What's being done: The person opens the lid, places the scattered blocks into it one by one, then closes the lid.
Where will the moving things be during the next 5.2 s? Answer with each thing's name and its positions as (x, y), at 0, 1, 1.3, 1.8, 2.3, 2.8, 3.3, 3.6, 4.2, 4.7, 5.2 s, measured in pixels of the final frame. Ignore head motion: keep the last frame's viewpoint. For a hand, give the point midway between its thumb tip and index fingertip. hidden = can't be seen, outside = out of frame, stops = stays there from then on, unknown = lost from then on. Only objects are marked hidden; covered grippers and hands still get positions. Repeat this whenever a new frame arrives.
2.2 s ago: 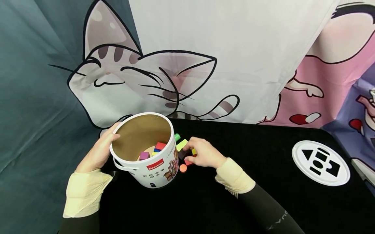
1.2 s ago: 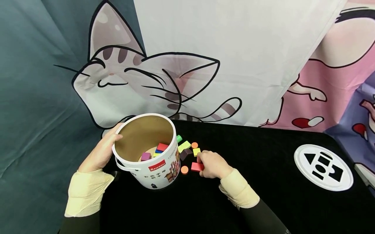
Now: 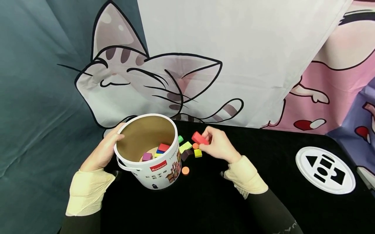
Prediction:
red rectangular block: (200, 140) (159, 104) (154, 104) (146, 106) (150, 139) (151, 157) stops
right hand: (201, 144) (161, 108) (155, 108) (148, 109) (139, 112) (145, 118) (168, 126) (179, 129) (185, 150) (185, 157) (188, 163)

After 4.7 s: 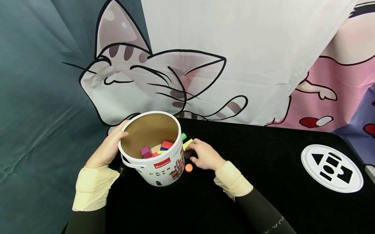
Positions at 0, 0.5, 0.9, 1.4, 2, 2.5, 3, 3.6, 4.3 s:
dark brown block: (189, 153) (191, 158) (192, 161) (199, 149) (202, 131) (191, 117) (171, 116) (154, 120) (150, 122)
right hand: (188, 155) (191, 161) (192, 165) (198, 152) (200, 134) (190, 119) (171, 117) (154, 122) (148, 125)

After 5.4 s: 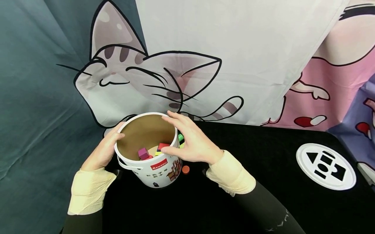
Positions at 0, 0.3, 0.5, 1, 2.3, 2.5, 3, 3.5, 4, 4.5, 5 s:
orange cylinder block: (186, 170) (186, 170) (186, 170) (186, 170) (187, 168) (187, 167) (188, 166) (188, 167) (188, 155) (187, 132) (177, 121)
right hand: (162, 133) (171, 136) (174, 143) (180, 159) (187, 171) (187, 170) (188, 168) (188, 167) (187, 157) (186, 134) (173, 123)

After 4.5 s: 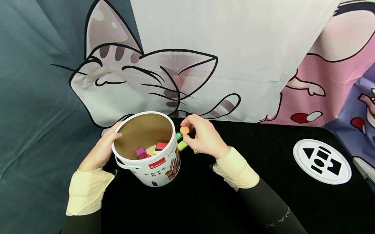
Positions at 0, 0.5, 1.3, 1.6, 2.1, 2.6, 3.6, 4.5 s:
orange cylinder block: (185, 131) (173, 119) (158, 125) hidden hidden hidden hidden hidden
right hand: (183, 132) (170, 121) (154, 125) (152, 124) (165, 126) (178, 132) (192, 150) (196, 153)

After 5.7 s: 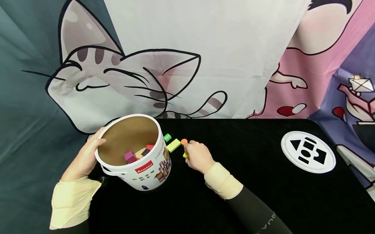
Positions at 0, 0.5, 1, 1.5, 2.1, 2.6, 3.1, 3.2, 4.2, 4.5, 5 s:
yellow square block: (186, 155) (184, 147) (170, 127) (146, 128) (136, 132) hidden hidden hidden hidden hidden hidden
right hand: (188, 157) (183, 150) (170, 132) (147, 131) (135, 135) (123, 144) (149, 136) (156, 136) (164, 148) (165, 146) (174, 149)

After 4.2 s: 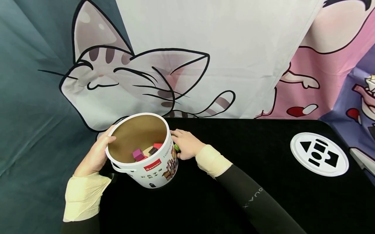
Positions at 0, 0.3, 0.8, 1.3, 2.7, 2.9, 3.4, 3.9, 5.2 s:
green cylinder block: hidden hidden hidden hidden (206, 133) (200, 128) (175, 124) (156, 128) hidden
lime rectangular block: (177, 148) (177, 148) (182, 149) (195, 152) (196, 154) (196, 154) (196, 154) (196, 154) hidden
right hand: (171, 146) (172, 145) (181, 148) (197, 151) (201, 134) (194, 129) (169, 126) (150, 128) (161, 133)

